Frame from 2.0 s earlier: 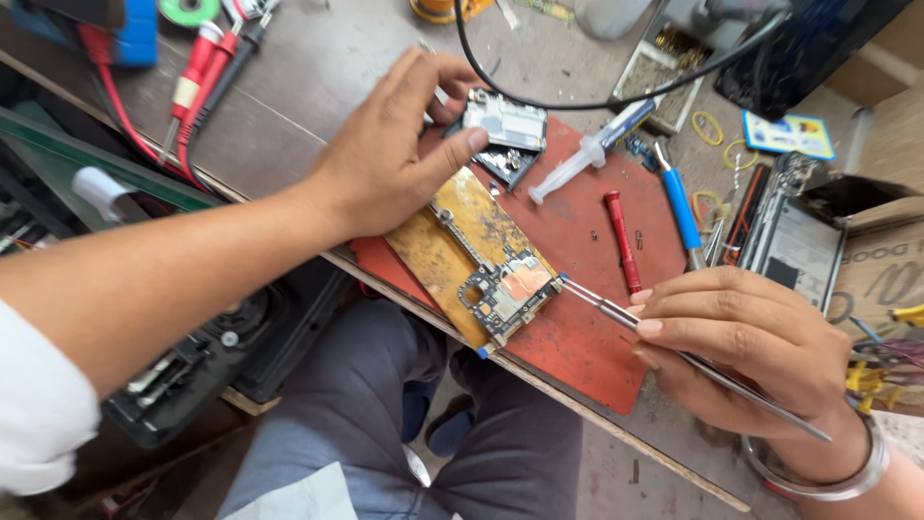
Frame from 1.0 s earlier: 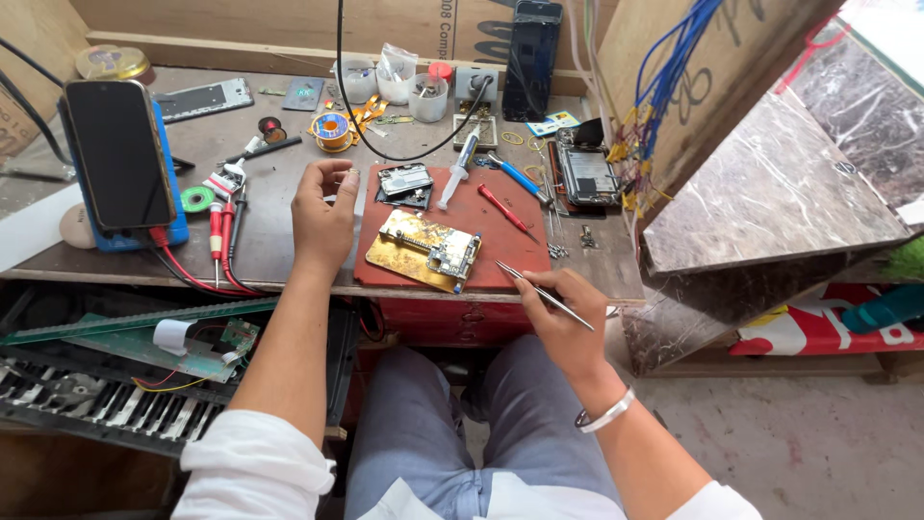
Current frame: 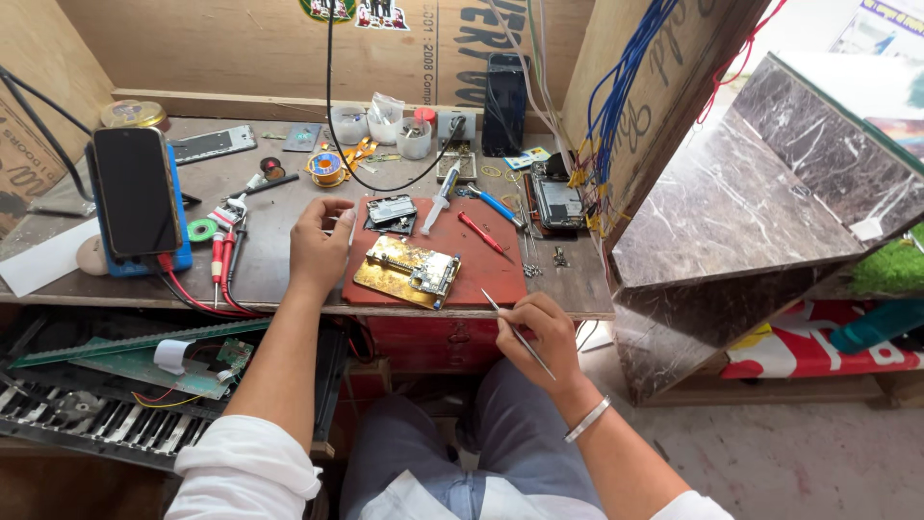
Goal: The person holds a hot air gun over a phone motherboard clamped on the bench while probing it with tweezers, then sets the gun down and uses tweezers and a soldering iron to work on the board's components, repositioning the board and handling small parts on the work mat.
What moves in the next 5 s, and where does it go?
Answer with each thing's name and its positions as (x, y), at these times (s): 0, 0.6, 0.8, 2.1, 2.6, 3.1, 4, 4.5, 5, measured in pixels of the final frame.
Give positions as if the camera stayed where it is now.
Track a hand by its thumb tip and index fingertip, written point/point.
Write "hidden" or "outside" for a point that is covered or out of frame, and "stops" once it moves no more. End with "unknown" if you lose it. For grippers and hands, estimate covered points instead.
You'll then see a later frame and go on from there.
metal tweezers: (518, 335) (520, 328) (524, 336) (524, 344) (530, 351) (540, 322) (508, 291) (480, 307) (478, 321)
left hand: (355, 202)/(352, 198) (358, 208)/(356, 205) (357, 207)/(355, 204) (354, 213)/(353, 210) (354, 213)/(352, 210) (354, 212)/(353, 209) (482, 310)/(499, 282) (472, 319)/(476, 300) (476, 332)/(479, 323)
right hand: (504, 324)/(507, 318) (509, 320)/(509, 308) (508, 325)/(513, 317) (513, 338)/(512, 323) (519, 343)/(522, 333) (518, 313)/(519, 303) (503, 292)/(513, 279) (471, 346)/(485, 303) (535, 240)/(537, 228)

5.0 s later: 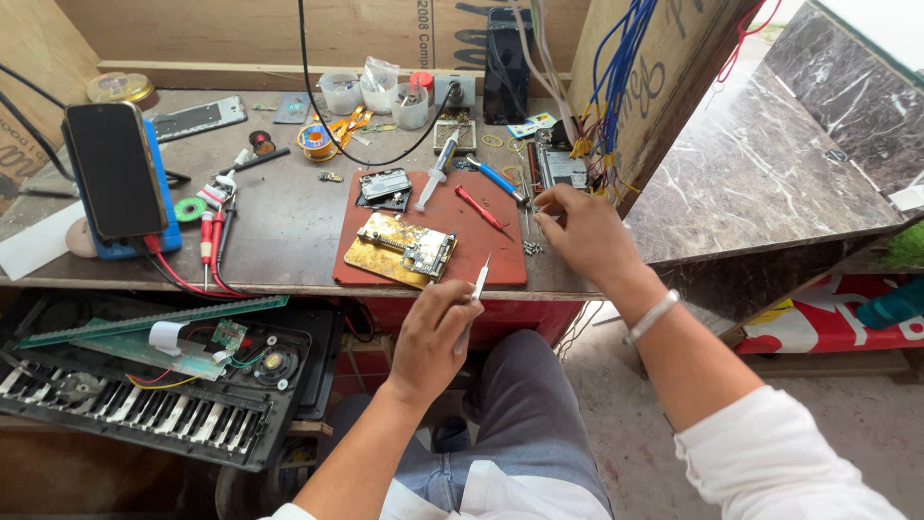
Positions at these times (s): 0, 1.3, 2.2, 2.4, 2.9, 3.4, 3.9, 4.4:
scalpel with taped blade: (530, 221) (552, 206) (519, 262) (528, 258) (525, 258) (530, 250) (528, 252) (526, 257)
right hand: (537, 216)/(539, 203) (564, 213)/(571, 208) (534, 267)/(533, 257) (538, 265)/(540, 256) stops

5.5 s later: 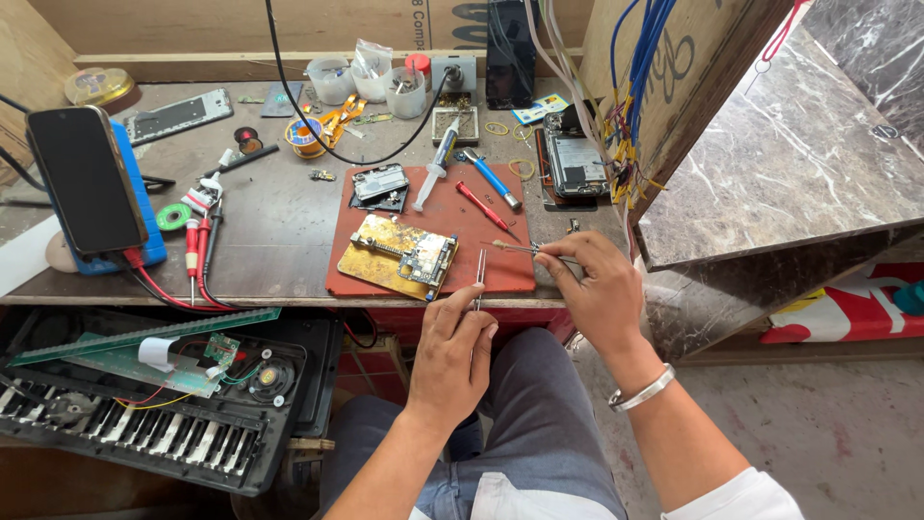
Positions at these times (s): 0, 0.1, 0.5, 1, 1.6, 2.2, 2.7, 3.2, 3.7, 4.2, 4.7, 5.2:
metal tweezers: (478, 300) (477, 302) (477, 304) (472, 315) (464, 315) stops
scalpel with taped blade: (539, 250) (533, 261) (538, 256) (539, 256) (536, 262) (536, 264) (536, 264) (536, 260) (536, 263) (547, 271) stops
left hand: (488, 329)/(489, 320) (488, 329)/(489, 320) (489, 329)/(490, 320) (486, 328)/(483, 314) (473, 316)/(468, 306) (472, 315)/(469, 305) (471, 317)/(468, 306) (472, 317)/(468, 307) (473, 318)/(469, 308) (478, 323)/(478, 309) (472, 315)/(466, 301) (473, 318)/(463, 304)
right hand: (541, 260)/(546, 250) (540, 263)/(545, 253) (539, 265)/(546, 255) (539, 259)/(546, 251) (536, 269)/(542, 260) (538, 269)/(544, 262) (539, 269)/(545, 261) (540, 266)/(546, 259) (541, 268)/(546, 262) (550, 274)/(556, 268) (549, 276)/(554, 269) (544, 274)/(548, 267)

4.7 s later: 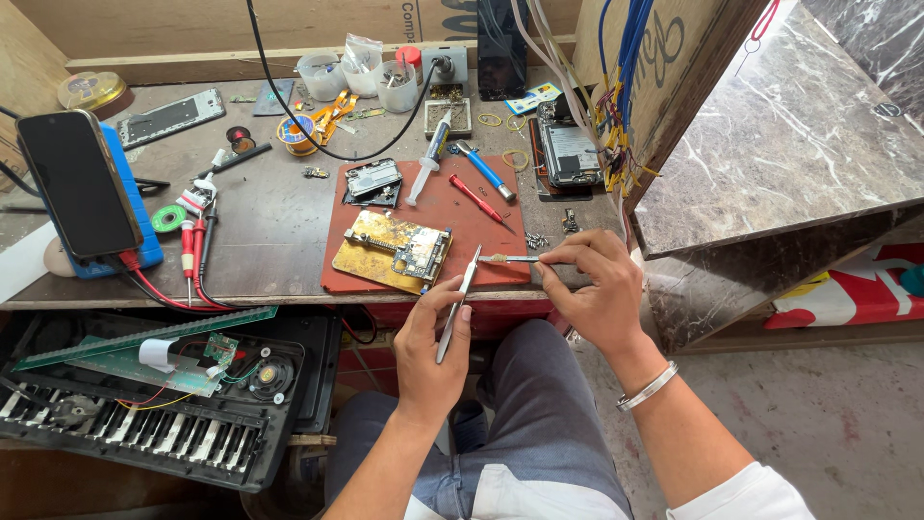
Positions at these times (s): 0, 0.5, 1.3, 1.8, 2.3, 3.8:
left hand: (467, 307)/(460, 293) (467, 310)/(457, 296) (464, 309)/(454, 298) (463, 309)/(454, 300) (462, 310)/(454, 300) (416, 301)/(432, 301)

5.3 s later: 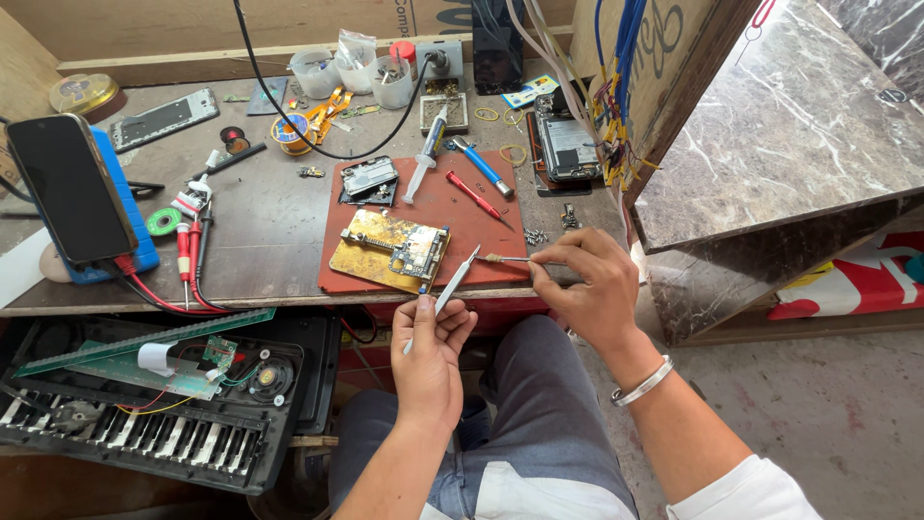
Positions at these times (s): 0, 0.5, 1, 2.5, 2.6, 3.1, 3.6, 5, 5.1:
scalpel with taped blade: (533, 260) (535, 256) (533, 261) (541, 247) (544, 244) (532, 250) (551, 252) (556, 329) (558, 332)
left hand: (421, 301)/(432, 305) (423, 301)/(432, 305) (423, 301)/(433, 304) (418, 301)/(433, 306) (417, 301)/(432, 306) (428, 303)/(438, 305) (456, 312)/(453, 310) stops
right hand: (537, 264)/(541, 256) (538, 261)/(542, 254) (535, 263)/(541, 257) (543, 253)/(547, 246) (546, 249)/(551, 241) (535, 249)/(544, 239) (552, 254)/(559, 244) (556, 333)/(567, 347) (560, 339)/(571, 350)

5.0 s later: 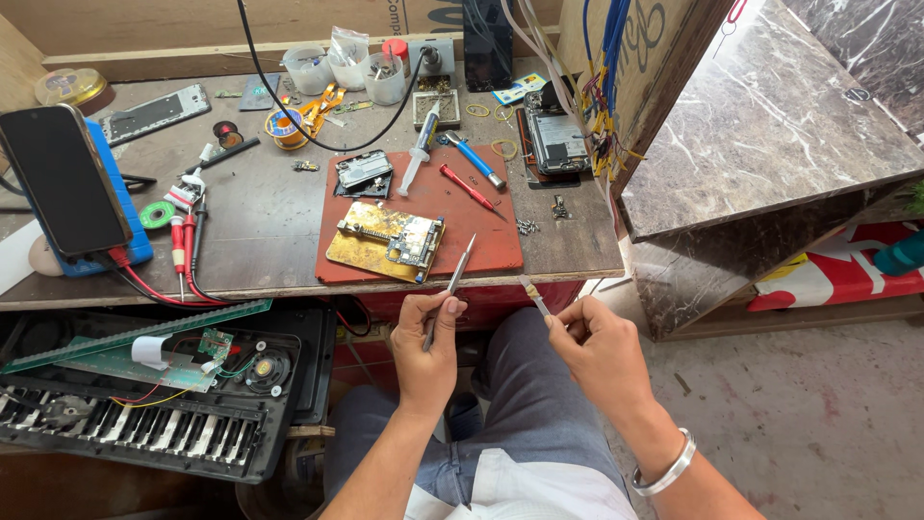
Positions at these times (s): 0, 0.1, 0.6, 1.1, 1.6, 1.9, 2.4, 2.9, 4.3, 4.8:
metal tweezers: (450, 292) (450, 292) (450, 291) (450, 292) (450, 291) (450, 291) (454, 283) (452, 282) (432, 350) (423, 356)
scalpel with taped blade: (549, 316) (550, 319) (544, 302) (545, 308) (542, 319) (545, 300) (532, 349) (605, 402) (571, 254) (562, 188)
left hand: (452, 302)/(451, 300) (452, 302)/(450, 299) (452, 302)/(450, 300) (452, 302)/(450, 300) (451, 303)/(450, 300) (453, 302)/(452, 299) (445, 293)/(450, 293) (434, 290)/(443, 292) (411, 359)/(412, 361) (399, 366)/(403, 370)
right hand: (548, 320)/(559, 333) (552, 325)/(562, 336) (542, 314)/(548, 292) (541, 318)/(543, 298) (545, 327)/(547, 311) (546, 310)/(548, 298) (535, 369)/(531, 336) (604, 401)/(599, 428) (576, 262)/(571, 247) (551, 190)/(560, 183)

